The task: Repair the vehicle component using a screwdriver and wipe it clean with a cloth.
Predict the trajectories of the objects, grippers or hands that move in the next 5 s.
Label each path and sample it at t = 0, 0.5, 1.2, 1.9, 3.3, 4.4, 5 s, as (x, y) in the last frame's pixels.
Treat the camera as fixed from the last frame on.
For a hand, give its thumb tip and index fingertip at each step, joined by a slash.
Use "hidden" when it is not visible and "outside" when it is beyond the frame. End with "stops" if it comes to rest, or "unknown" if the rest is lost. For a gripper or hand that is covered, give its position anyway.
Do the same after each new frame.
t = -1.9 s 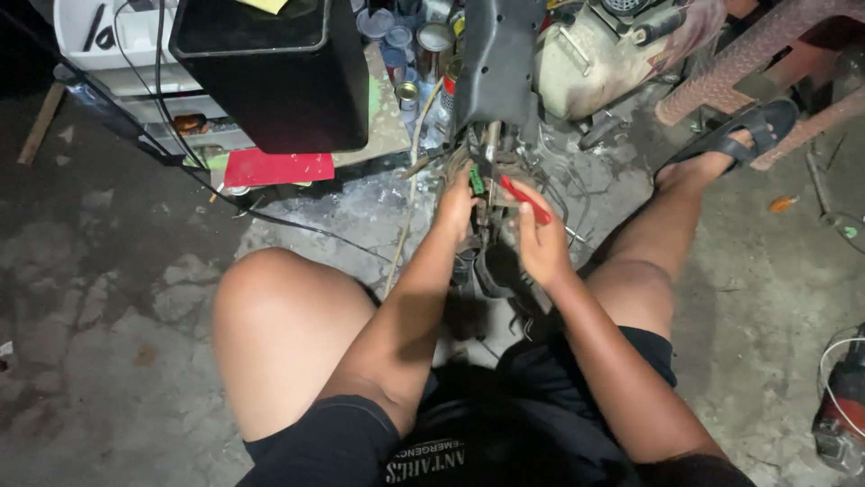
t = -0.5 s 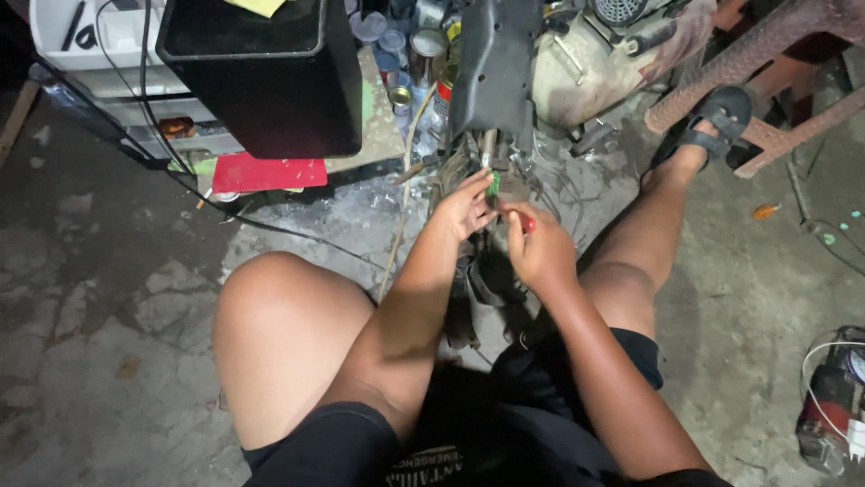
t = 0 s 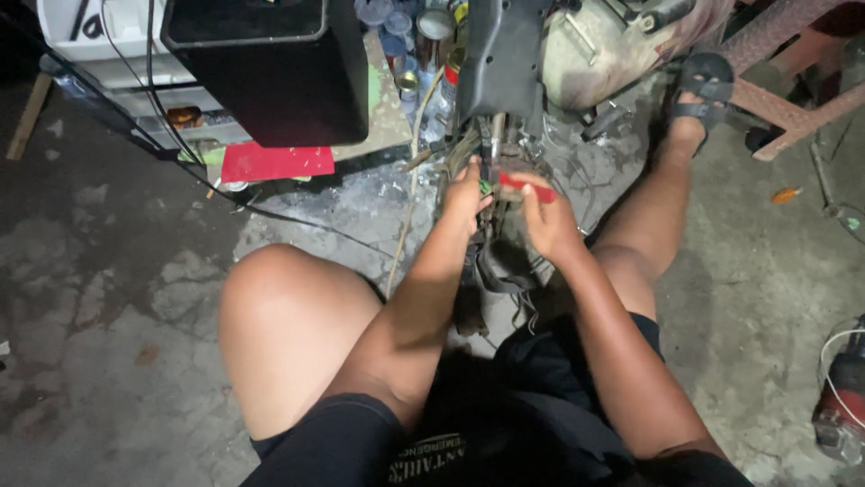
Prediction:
red-handled brush: (522, 187) (528, 186) (517, 190) (523, 186) (523, 191) (524, 204) (532, 210)
green wiring connector: (484, 187) (476, 180) (473, 183) (474, 186) (471, 196) (477, 191) (438, 170)
left hand: (473, 158)/(477, 166) (460, 165)/(480, 169) (458, 172)/(475, 174) (462, 176)/(477, 180) (472, 182)/(472, 167) (468, 184)/(472, 169) (453, 162)/(438, 156)
right hand: (524, 188)/(506, 175) (531, 186)/(517, 167) (517, 193)/(503, 176) (519, 192)/(513, 178) (532, 186)/(512, 185) (520, 202)/(509, 199) (532, 207)/(523, 201)

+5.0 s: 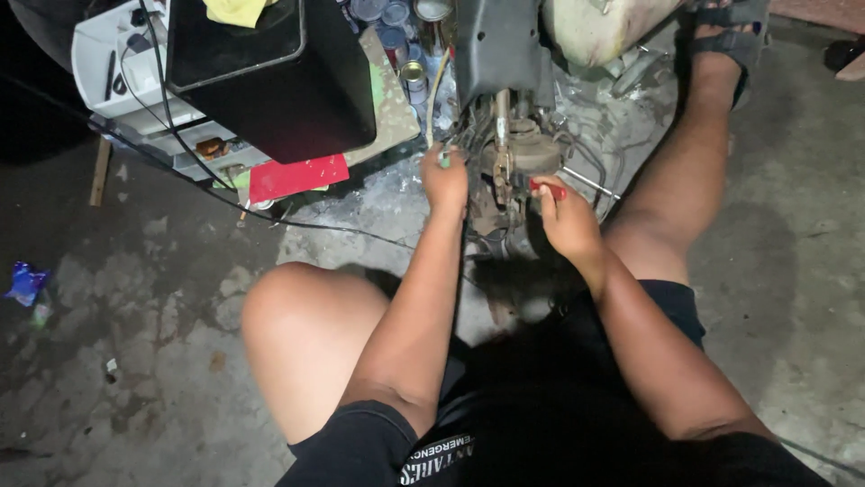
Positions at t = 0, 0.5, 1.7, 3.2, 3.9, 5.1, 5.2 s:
red-handled brush: (545, 189) (548, 193) (560, 215) (552, 433) (638, 183) (633, 157) (614, 169)
left hand: (457, 150)/(443, 146) (451, 135)/(449, 128) (453, 136)/(479, 120) (351, 181)/(376, 149) (357, 194)/(381, 180) (482, 147)/(478, 189) (463, 144)/(451, 146)
right hand: (544, 187)/(534, 181) (551, 195)/(538, 188) (553, 213)/(550, 227) (558, 455)/(512, 421) (613, 196)/(647, 209) (631, 172)/(608, 172) (608, 187)/(591, 186)

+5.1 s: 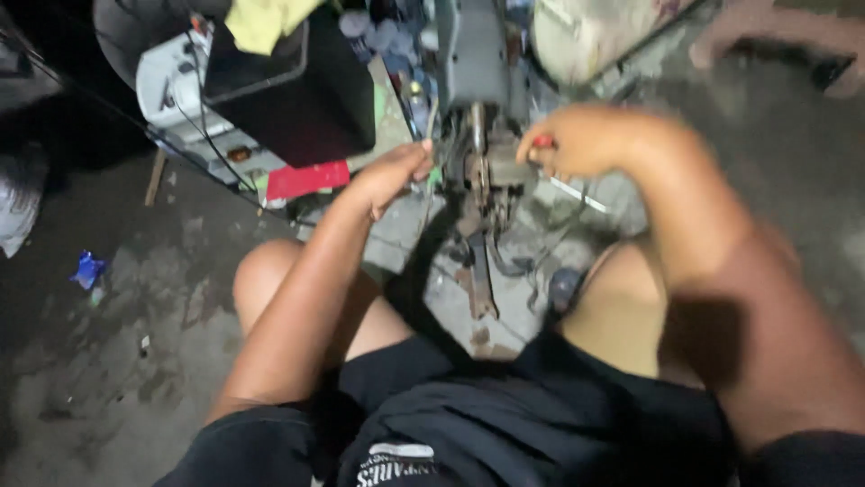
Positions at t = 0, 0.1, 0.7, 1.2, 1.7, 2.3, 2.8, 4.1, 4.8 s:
red-handled brush: (541, 143) (531, 155) (490, 153) (493, 132) (477, 104) (481, 72) (493, 94) (483, 105) (493, 119)
left hand: (428, 139)/(430, 175) (423, 140)/(422, 145) (433, 157)/(400, 154) (418, 143)/(426, 146) (426, 124)/(436, 121) (446, 113)/(461, 110) (445, 111)/(466, 110) (450, 122)/(470, 113) (450, 121)/(472, 114)
right hand: (536, 154)/(526, 157) (524, 168)/(517, 171) (482, 161)/(515, 171) (478, 138)/(499, 151) (464, 112)/(482, 138) (461, 80)/(461, 83) (471, 107)/(468, 97) (467, 113)/(467, 103) (475, 121)/(474, 110)

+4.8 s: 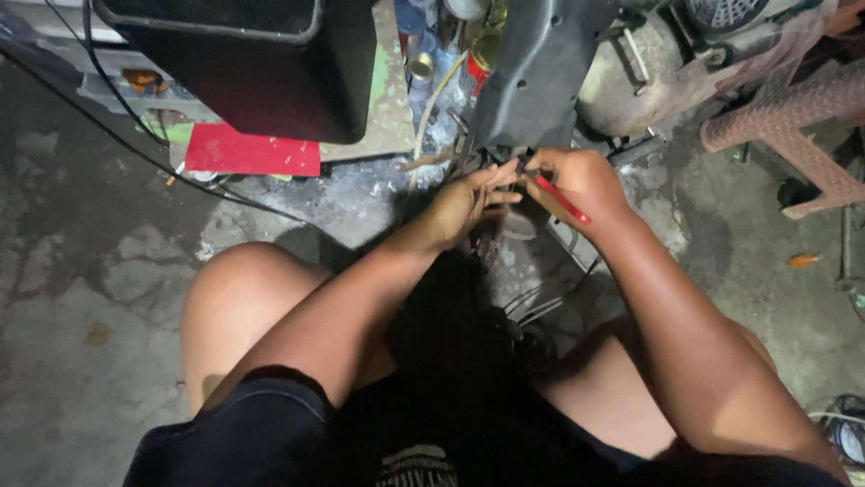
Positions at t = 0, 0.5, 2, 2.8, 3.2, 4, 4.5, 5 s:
red-handled brush: (554, 193) (546, 188) (555, 182) (582, 130) (562, 140) (519, 160) (530, 156) (534, 168)
black wiring connector: hidden hidden hidden hidden hidden (471, 204) (480, 206) (490, 198)
left hand: (495, 168)/(517, 161) (495, 168)/(515, 160) (493, 168)/(516, 156) (496, 169)/(491, 173) (480, 177)/(478, 179) (492, 212)/(485, 192) stops
right hand: (530, 185)/(532, 171) (527, 181)/(532, 162) (540, 172)/(543, 160) (543, 156)/(544, 163) (533, 144)/(526, 157) (496, 162)/(504, 174) (503, 150)/(504, 154) (514, 177)/(531, 188)

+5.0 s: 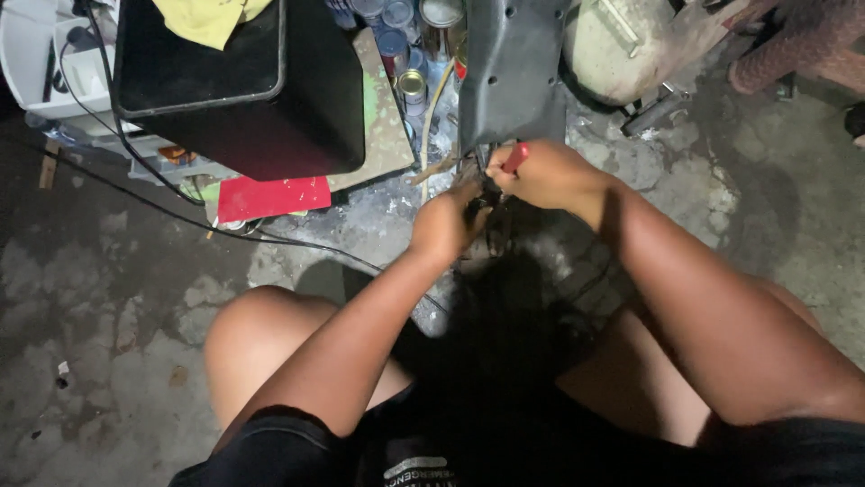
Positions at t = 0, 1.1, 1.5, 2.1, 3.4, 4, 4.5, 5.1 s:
red-handled brush: (514, 161) (633, 236) (655, 247) (644, 241) (659, 229) (593, 220) (576, 218) (561, 207)
green wiring connector: hidden (446, 222) (446, 222) (446, 222) (442, 210) (516, 214) (521, 194) (526, 191)
black wiring connector: (484, 198) hidden hidden hidden (466, 315) stops
left hand: (485, 211)/(483, 191) (495, 298)/(467, 255) (511, 331)/(476, 299) (464, 343)/(464, 330) (453, 211)/(433, 199) (503, 227)/(492, 194) (507, 216)/(503, 182) (511, 209)/(511, 180)
right hand: (496, 174)/(515, 181) (610, 262)/(615, 264) (633, 273)/(635, 273) (627, 270)/(641, 278) (640, 252)/(646, 263) (583, 229)/(566, 218) (552, 224)/(537, 212) (542, 217)/(547, 216)

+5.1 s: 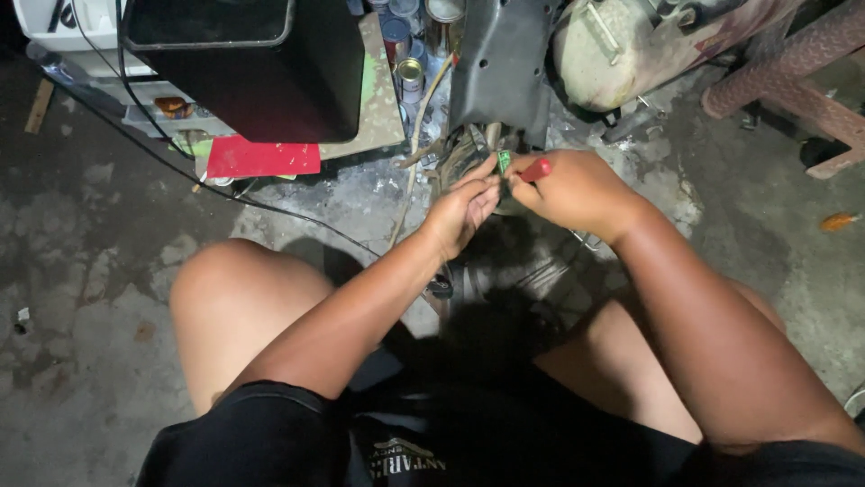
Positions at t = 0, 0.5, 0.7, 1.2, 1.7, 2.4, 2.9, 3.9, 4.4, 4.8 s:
red-handled brush: (532, 172) (541, 176) (568, 158) (524, 160) (516, 159) (506, 176) (513, 184) (512, 174) (505, 167) (502, 167)
green wiring connector: (504, 162) (508, 166) (496, 171) (475, 186) (472, 185) (472, 187) (470, 187) (469, 194) (470, 199) (467, 202)
left hand: (490, 183)/(493, 159) (493, 175)/(498, 159) (487, 167)/(487, 160) (492, 193)/(485, 179) (489, 197)/(482, 174) (486, 198)/(482, 180) (484, 199)/(481, 185) (473, 193)/(469, 185) (481, 203)/(473, 188) (476, 209)/(472, 188)
right hand: (514, 178)/(520, 182) (527, 182)/(518, 178) (542, 164)/(530, 161) (498, 167)/(487, 158) (500, 163)/(498, 160) (497, 180)/(484, 173) (500, 191)/(481, 188) (501, 193)/(504, 197) (489, 179)/(484, 177) (484, 180)/(477, 176)

